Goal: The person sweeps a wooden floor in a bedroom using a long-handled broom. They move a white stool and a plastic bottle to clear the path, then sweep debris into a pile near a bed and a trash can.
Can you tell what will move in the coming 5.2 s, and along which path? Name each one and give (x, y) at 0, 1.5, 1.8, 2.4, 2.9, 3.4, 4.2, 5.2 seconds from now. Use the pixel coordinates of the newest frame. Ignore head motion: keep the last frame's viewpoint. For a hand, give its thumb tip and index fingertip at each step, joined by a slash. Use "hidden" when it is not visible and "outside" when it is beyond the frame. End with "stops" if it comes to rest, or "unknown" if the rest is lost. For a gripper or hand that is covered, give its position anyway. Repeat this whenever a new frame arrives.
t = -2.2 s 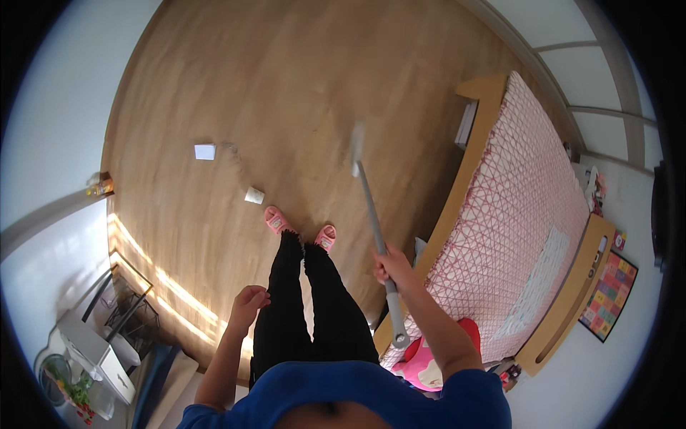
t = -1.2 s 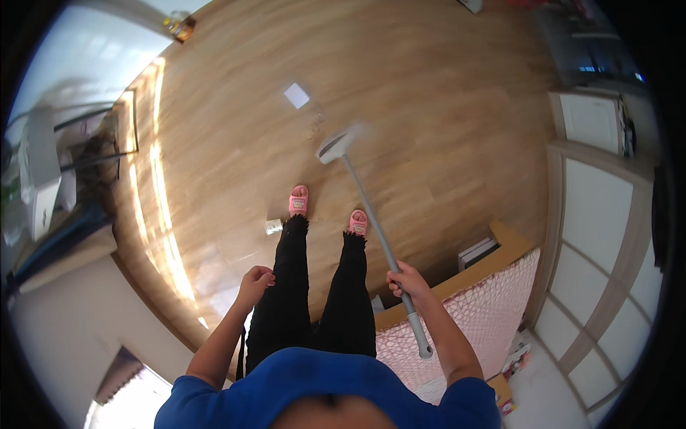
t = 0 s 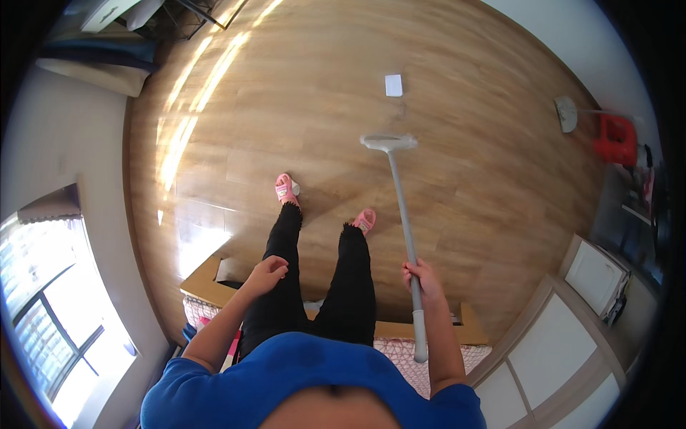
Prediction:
gray long-handled broom: (407, 234) (416, 187) (466, 167) (366, 109) (480, 129) (508, 177) (481, 190) (447, 140)
crumpled printed wrapper: (296, 188) (375, 133) (440, 116) (506, 121) stops
left hand: (283, 268)/(284, 264) (294, 305)/(295, 302) (297, 293)/(299, 289) (319, 223)/(321, 222) (341, 206)/(343, 206) (428, 264)/(427, 263) (427, 290)/(417, 286) (434, 237)/(416, 220)
right hand: (408, 260)/(406, 256) (430, 207)/(427, 190) (476, 188)/(472, 177) (377, 129)/(372, 126) (493, 151)/(492, 149) (519, 200)/(515, 194) (497, 205)/(485, 191) (465, 158)/(458, 149)

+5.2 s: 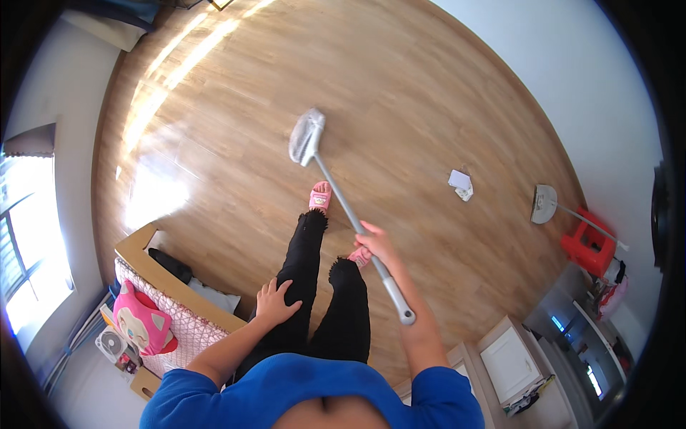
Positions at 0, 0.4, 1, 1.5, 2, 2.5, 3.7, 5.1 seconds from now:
gray long-handled broom: (350, 213) (421, 264) (401, 317) (393, 325) (335, 300) (391, 288) (413, 211) (350, 27)
left hand: (297, 303)/(288, 281) (317, 285)/(315, 281) (339, 195)/(335, 187) (316, 216)/(313, 215) (301, 324)/(295, 317) (314, 351)/(306, 342) (317, 316)/(301, 296) (291, 177)/(277, 160)
right hand: (359, 240)/(362, 224) (432, 305)/(427, 293) (437, 401)/(420, 392) (423, 398)/(412, 386) (345, 325)/(344, 306) (401, 309)/(402, 294) (423, 242)/(427, 223) (358, 42)/(360, 36)

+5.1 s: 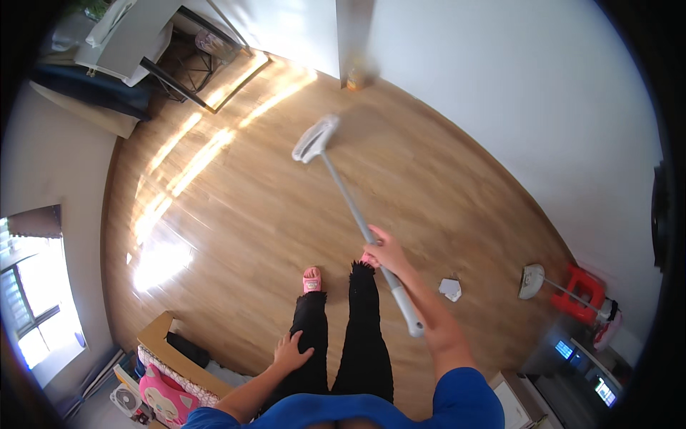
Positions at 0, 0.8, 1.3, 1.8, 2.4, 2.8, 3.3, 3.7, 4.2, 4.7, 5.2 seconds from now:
gray long-handled broom: (359, 220) (281, 116) (371, 172) (383, 167) (403, 176) (394, 196) (377, 195) (369, 171) (380, 150) (389, 135) (390, 136)
plastic bottle with yellow cap: (357, 75) (357, 75) (357, 75) (357, 75) (357, 75) (357, 75) (356, 75) (324, 98) (307, 103) stops
left hand: (312, 349)/(299, 329) (293, 311)/(282, 293) (287, 303)/(277, 287) (290, 262)/(289, 257) (305, 171)/(303, 169) (344, 75)/(347, 64) (352, 71)/(353, 63) (314, 95)/(317, 87) (295, 100)/(296, 91) (295, 104)/(298, 90) (287, 147)/(293, 130)
right hand: (367, 248)/(368, 227) (283, 126)/(281, 122) (377, 194)/(381, 185) (391, 189)/(393, 180) (407, 200)/(407, 191) (396, 255)/(401, 245) (359, 235)/(365, 235) (361, 215)/(366, 213) (387, 184)/(390, 174) (404, 168)/(405, 154) (404, 163)/(404, 151)

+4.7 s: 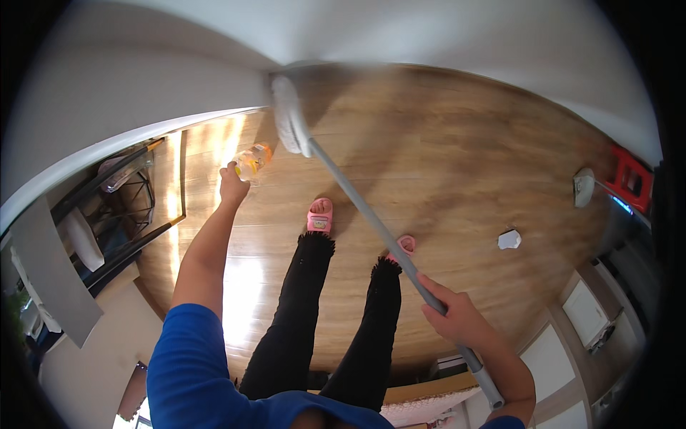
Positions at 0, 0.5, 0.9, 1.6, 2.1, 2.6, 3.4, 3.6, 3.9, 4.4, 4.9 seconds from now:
gray long-handled broom: (387, 237) (390, 245) (398, 255) (406, 273) (471, 371) hidden hidden outside hidden hidden hidden
left hand: (245, 182)/(234, 162) (275, 263)/(267, 238) (320, 334)/(300, 309) (327, 329)/(304, 305) (298, 344)/(294, 337) (307, 369)/(306, 361) (297, 369)/(297, 360) (294, 368)/(294, 360) (292, 366)/(291, 357) (293, 362)/(292, 352) (297, 368)/(294, 358)
right hand: (426, 302)/(420, 268) (424, 294)/(418, 260) (424, 299)/(419, 267) (432, 325)/(431, 295) (481, 393)/(485, 369) unknown

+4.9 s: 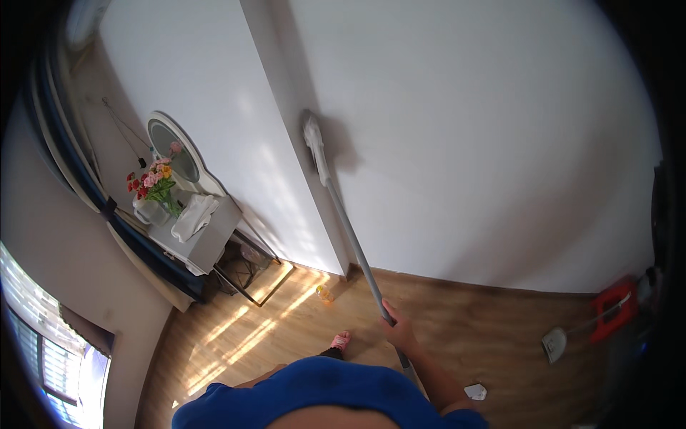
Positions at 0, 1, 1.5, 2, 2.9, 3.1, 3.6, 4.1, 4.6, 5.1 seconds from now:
gray long-handled broom: (366, 268) (375, 316) (376, 301) (374, 295) (379, 291) (382, 291) (393, 301) (373, 312) (413, 314) (461, 334)
left hand: (297, 366)/(297, 367) (311, 366)/(304, 362) (305, 355)/(299, 353) (304, 354)/(298, 351) (301, 351)/(296, 349) (299, 353)/(294, 351) (299, 349)/(294, 348) (298, 344)/(294, 343) (304, 353)/(300, 351) (317, 364)/(312, 363)
right hand: (382, 319)/(386, 301) (377, 325)/(376, 320) (379, 309)/(379, 303) (378, 303)/(379, 300) (381, 294)/(379, 295) (383, 293)/(381, 295) (398, 304)/(397, 306) (373, 323)/(375, 320) (416, 317)/(414, 316) (461, 338)/(460, 337)

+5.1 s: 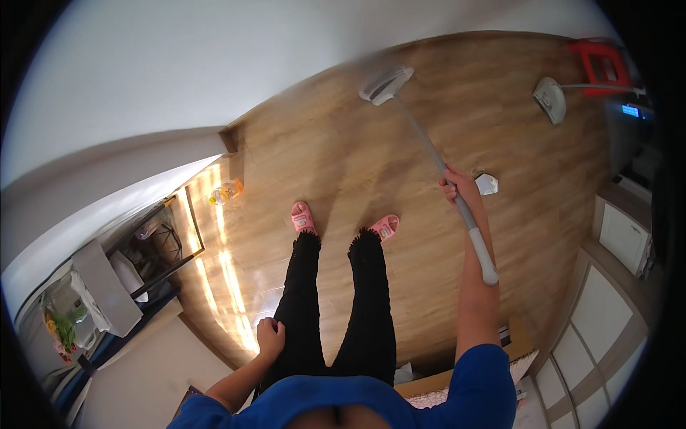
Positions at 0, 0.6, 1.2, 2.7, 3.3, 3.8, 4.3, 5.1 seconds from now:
gray long-handled broom: (438, 162) (324, 226) (435, 156) (496, 246) (507, 220) (412, 151) (526, 109) (535, 177)
left hand: (279, 322)/(275, 325) (281, 322)/(276, 325) (290, 318)/(284, 321) (313, 317)/(304, 304) (359, 303)/(355, 276) (383, 234)/(384, 212) (391, 195)/(391, 176) (393, 172)/(394, 157)
right hand: (443, 173)/(439, 164) (333, 245)/(327, 226) (440, 165)/(434, 155) (498, 272)/(496, 254) (504, 243)/(505, 226) (415, 159)/(408, 151) (528, 115)/(522, 109) (536, 189)/(532, 185)

